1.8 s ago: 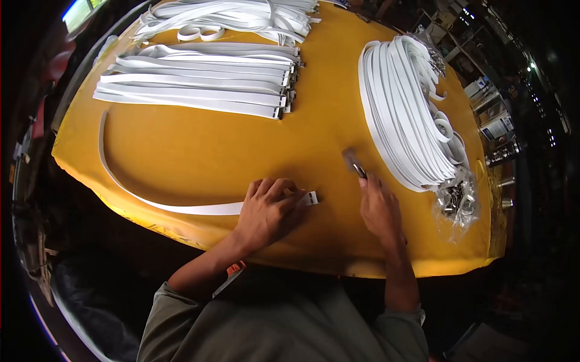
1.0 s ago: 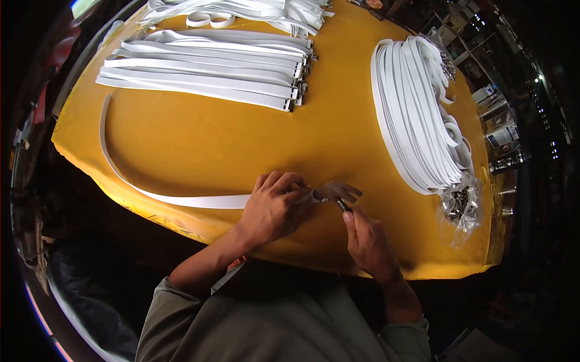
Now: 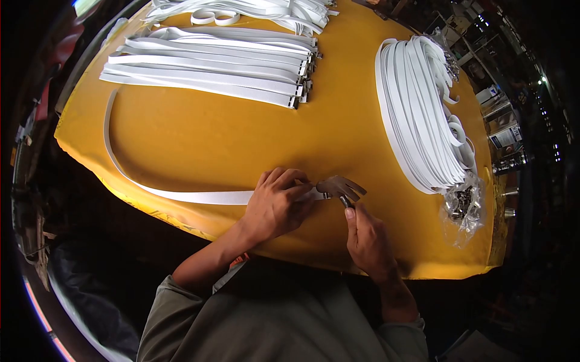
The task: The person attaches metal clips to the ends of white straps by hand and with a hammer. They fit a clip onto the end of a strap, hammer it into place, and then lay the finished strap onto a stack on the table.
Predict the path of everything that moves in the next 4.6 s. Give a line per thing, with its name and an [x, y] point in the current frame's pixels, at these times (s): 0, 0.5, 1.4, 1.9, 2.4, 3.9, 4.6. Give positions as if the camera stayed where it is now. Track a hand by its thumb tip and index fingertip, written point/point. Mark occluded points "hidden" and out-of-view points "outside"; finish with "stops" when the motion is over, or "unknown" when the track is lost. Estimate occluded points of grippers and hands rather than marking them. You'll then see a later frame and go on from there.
claw hammer: [347, 203] [363, 205] [372, 212] [356, 209] [353, 208] [395, 197] [395, 197]
white strap with metal clip: [169, 195] [170, 196] [172, 188] [172, 180] [172, 180] [261, 172] [193, 87]
left hand: [307, 199]/[312, 188] [307, 201]/[312, 187] [322, 208]/[338, 189] [315, 206]/[321, 188] [314, 205]/[322, 188] [239, 156]/[234, 142] [111, 65]/[97, 66]
right hand: [347, 212]/[354, 218] [364, 212]/[368, 220] [376, 219]/[371, 227] [358, 217]/[360, 221] [355, 218]/[359, 221] [433, 200]/[432, 192] [326, 92]/[324, 92]

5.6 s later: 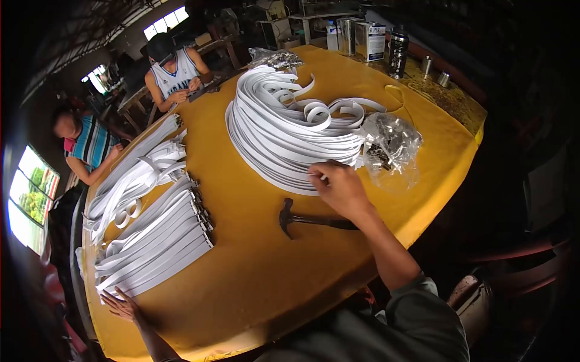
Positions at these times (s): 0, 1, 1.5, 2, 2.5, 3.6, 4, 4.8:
white strap: hidden [259, 219] [181, 331] [211, 312] [188, 315] [180, 311] [193, 301] [194, 302]
left hand: [118, 288]/[102, 289] [250, 207]/[250, 186] [106, 328]/[96, 315] [185, 323]/[157, 304] [185, 320]/[156, 306] [256, 291]/[244, 272] [269, 282]/[262, 266] [268, 280]/[259, 268]
right hand: [310, 180]/[309, 173] [347, 246]/[344, 236] [326, 266]/[318, 265] [318, 256]/[316, 253] [269, 279]/[264, 274] [267, 274]/[255, 269] [294, 243]/[292, 236] [378, 172]/[375, 160]

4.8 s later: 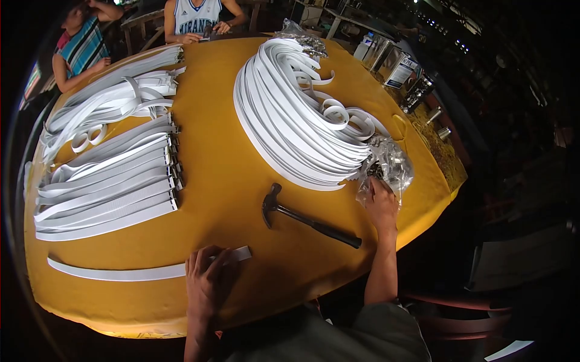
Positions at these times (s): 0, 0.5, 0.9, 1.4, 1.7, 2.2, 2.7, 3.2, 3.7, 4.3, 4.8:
white strap: [145, 274] [142, 274] [126, 279] [126, 279] [125, 279] [131, 278] [143, 275] [138, 281] [125, 285] [128, 287] [127, 290]
small metal clip: hidden [345, 217] [299, 238] [240, 260] [238, 257] [240, 261] [251, 261] [260, 250] [228, 255] [234, 257] [244, 253]
left hand: [234, 267]/[229, 251] [233, 267]/[226, 249] [240, 274]/[229, 253] [239, 271]/[234, 254] [238, 271]/[234, 253] [232, 270]/[233, 262] [234, 266]/[230, 254] [231, 264]/[216, 249] [228, 274]/[219, 264] [229, 271]/[223, 258] [245, 275]/[235, 261]
right hand: [370, 191]/[371, 179] [348, 219]/[346, 206] [259, 262]/[256, 248] [247, 270]/[243, 255] [246, 269]/[245, 257] [246, 267]/[239, 255] [256, 259]/[250, 251] [262, 244]/[252, 243] [231, 255]/[227, 249] [242, 259]/[233, 249] [261, 251]/[251, 244]

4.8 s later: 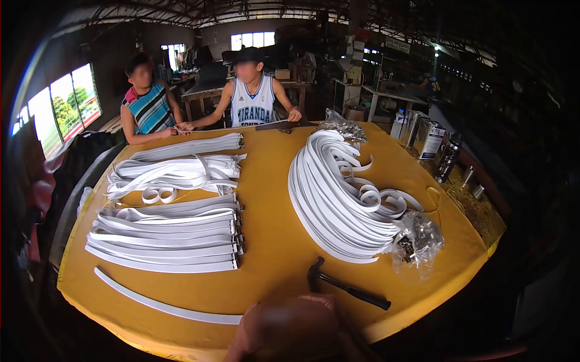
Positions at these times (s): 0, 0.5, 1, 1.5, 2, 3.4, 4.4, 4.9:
white strap: [181, 312] [193, 321] [201, 316] [206, 309] [194, 314] [198, 313] [189, 310] [182, 311]
small metal clip: [287, 307] [296, 305] [305, 308] [306, 308] [291, 315] [293, 315] [285, 321] [288, 319]
left hand: [285, 322]/[279, 309] [280, 320]/[278, 307] [268, 318]/[262, 306] [272, 320]/[271, 308] [281, 326]/[279, 311] [283, 325]/[280, 308] [272, 332]/[279, 312] [270, 333]/[279, 321]
right hand: [302, 307]/[294, 301] [299, 309]/[293, 301] [309, 314]/[306, 308] [310, 309]/[307, 306] [297, 315]/[289, 309] [297, 315]/[292, 307] [286, 321]/[285, 313] [287, 329]/[282, 304]

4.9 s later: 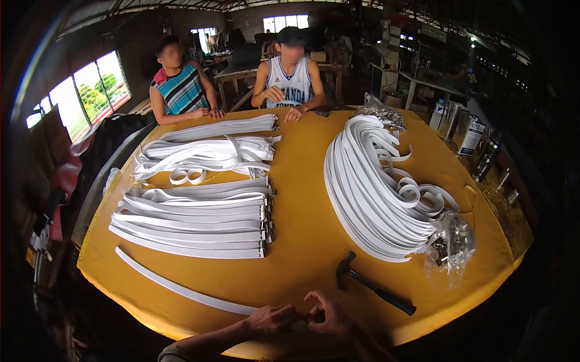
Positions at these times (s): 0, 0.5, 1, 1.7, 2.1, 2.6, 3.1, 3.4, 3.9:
small metal clip: [310, 316] [307, 316] [309, 319] [307, 316] [304, 313] [313, 300] [310, 303] [299, 308] [299, 312]
left hand: [289, 327]/[300, 316] [290, 327]/[300, 315] [290, 330]/[300, 317] [291, 330]/[299, 315] [292, 328]/[300, 311] [294, 322]/[295, 304] [290, 320]/[288, 301] [289, 319]/[290, 301] [289, 325]/[294, 311]
right hand: [307, 326]/[306, 299] [306, 326]/[304, 299] [309, 328]/[304, 302] [306, 320]/[305, 300] [305, 317]/[303, 299] [316, 302]/[313, 294] [313, 304]/[310, 296] [299, 311]/[300, 297] [299, 318]/[299, 300]

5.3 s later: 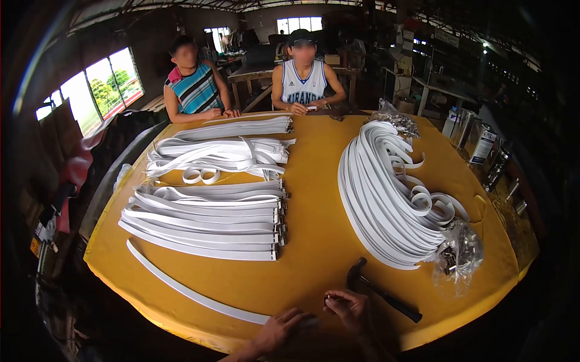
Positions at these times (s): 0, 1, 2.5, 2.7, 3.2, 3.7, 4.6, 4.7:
white strap: [210, 303] [225, 298] [222, 304] [221, 306] [219, 309] [216, 310] stops
small metal clip: [328, 300] [319, 304] [314, 316] [312, 317] [310, 319] [305, 318] stops
left hand: [309, 334]/[314, 319] [306, 323]/[306, 305] [301, 328]/[303, 307] [298, 330]/[302, 309] [295, 331]/[300, 311] [292, 329]/[296, 311] [292, 322]/[292, 311] [292, 321]/[290, 315]
right hand: [329, 300]/[326, 293] [326, 303]/[321, 295] [316, 316]/[312, 311] [314, 318]/[310, 313] [312, 321]/[307, 315] [307, 319]/[302, 314] [303, 316]/[301, 311] [303, 316]/[301, 311]

